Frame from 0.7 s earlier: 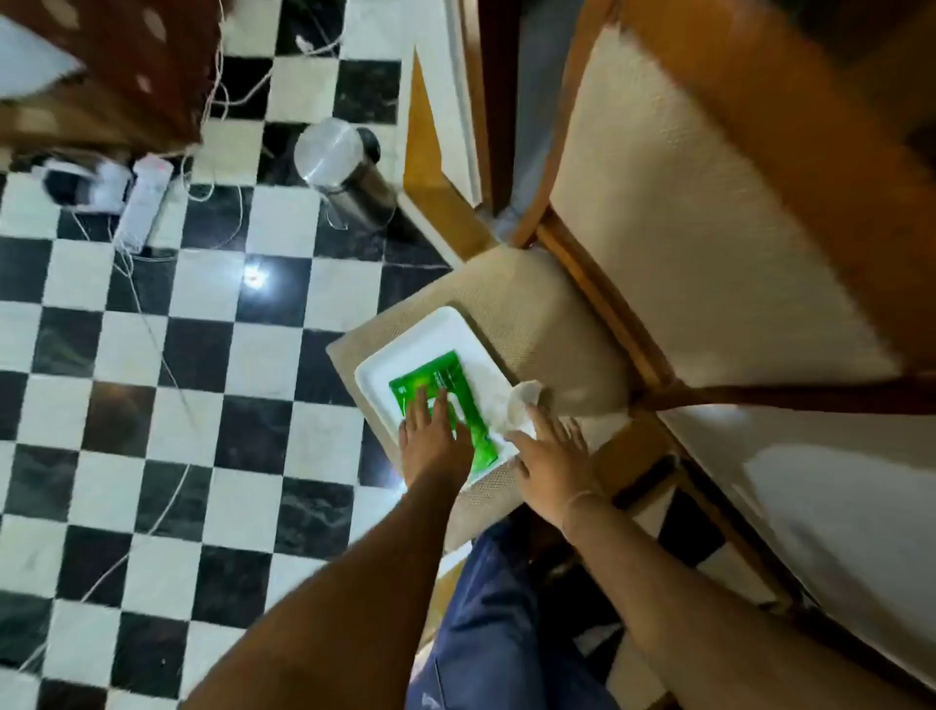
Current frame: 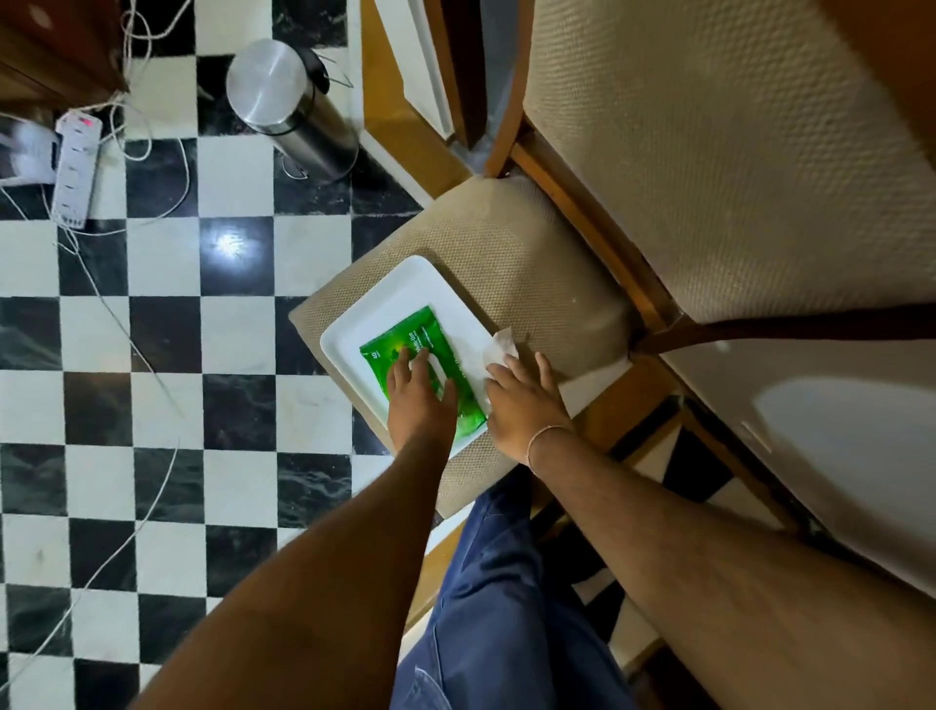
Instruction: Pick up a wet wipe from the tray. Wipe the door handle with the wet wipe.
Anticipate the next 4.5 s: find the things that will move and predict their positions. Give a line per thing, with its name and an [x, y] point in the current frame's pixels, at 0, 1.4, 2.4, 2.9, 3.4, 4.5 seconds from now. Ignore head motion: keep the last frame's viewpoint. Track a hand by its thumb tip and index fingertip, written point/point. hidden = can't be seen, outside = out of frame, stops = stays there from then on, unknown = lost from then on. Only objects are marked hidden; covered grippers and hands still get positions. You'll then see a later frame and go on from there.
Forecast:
white wet wipe: [499, 351] outside hidden hidden hidden hidden
left hand: [452, 380]/[423, 353] outside unknown
right hand: [493, 403]/[483, 382] outside unknown

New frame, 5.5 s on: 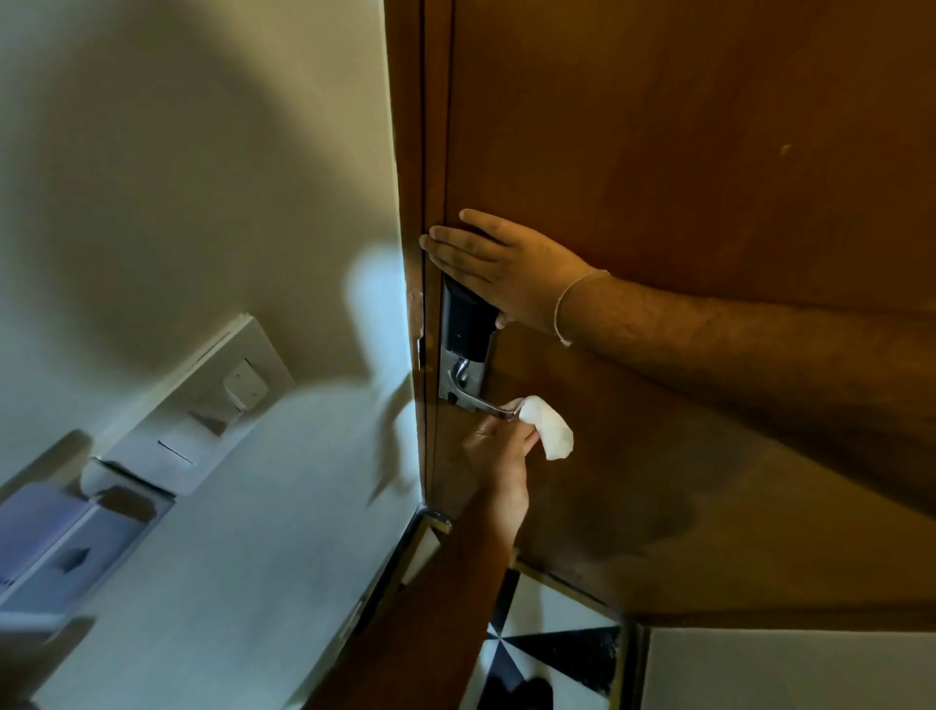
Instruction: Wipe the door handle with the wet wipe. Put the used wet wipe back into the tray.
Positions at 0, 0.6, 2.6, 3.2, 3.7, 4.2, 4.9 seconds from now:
white wet wipe: [546, 426] [472, 395] [479, 486] [371, 695] outside outside outside
left hand: [526, 418]/[526, 408] [458, 382]/[467, 384] [459, 472]/[457, 460] outside/[337, 705] outside outside outside
right hand: [498, 324]/[434, 249] [501, 323]/[435, 249] [457, 329]/[449, 289] [348, 695]/[336, 681] outside outside outside

